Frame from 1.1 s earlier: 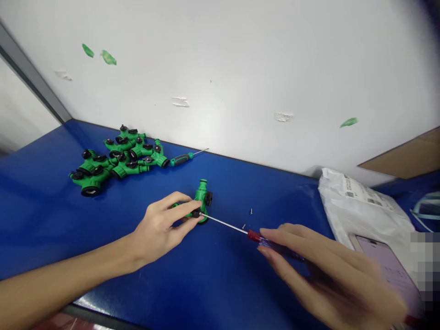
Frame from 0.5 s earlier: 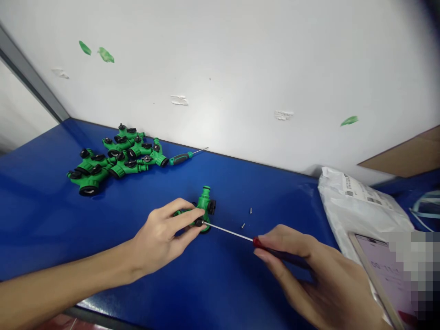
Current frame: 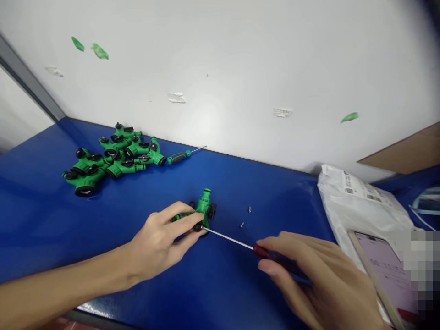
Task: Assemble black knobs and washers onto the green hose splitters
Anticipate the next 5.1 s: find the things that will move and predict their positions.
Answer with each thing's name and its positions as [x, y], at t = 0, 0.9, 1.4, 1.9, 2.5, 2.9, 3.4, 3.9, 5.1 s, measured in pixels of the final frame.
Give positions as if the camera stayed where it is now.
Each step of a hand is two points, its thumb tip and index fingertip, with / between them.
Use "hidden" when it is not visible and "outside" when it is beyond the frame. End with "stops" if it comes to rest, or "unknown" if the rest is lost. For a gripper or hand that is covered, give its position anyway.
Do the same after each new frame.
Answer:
green hose splitter with black knobs: [201, 216] [199, 218] [199, 216] [199, 217] [200, 219] [204, 225] [204, 226] [204, 226] [207, 245]
screwdriver with red and purple handle: [259, 250] [257, 250] [258, 248] [256, 250] [257, 248] [263, 264] [264, 264] [262, 259] [269, 206]
left hand: [200, 226]/[207, 217] [201, 229]/[208, 220] [200, 230]/[207, 219] [201, 229]/[207, 219] [203, 230]/[209, 220] [203, 238]/[212, 229] [205, 236]/[211, 228] [205, 237]/[211, 229] [206, 256]/[203, 226]
right hand: [263, 256]/[259, 246] [265, 269]/[260, 246] [267, 259]/[258, 250] [270, 265]/[263, 247] [270, 269]/[261, 246] [274, 276]/[268, 261] [275, 278]/[271, 261] [275, 266]/[266, 258] [257, 216]/[243, 211]

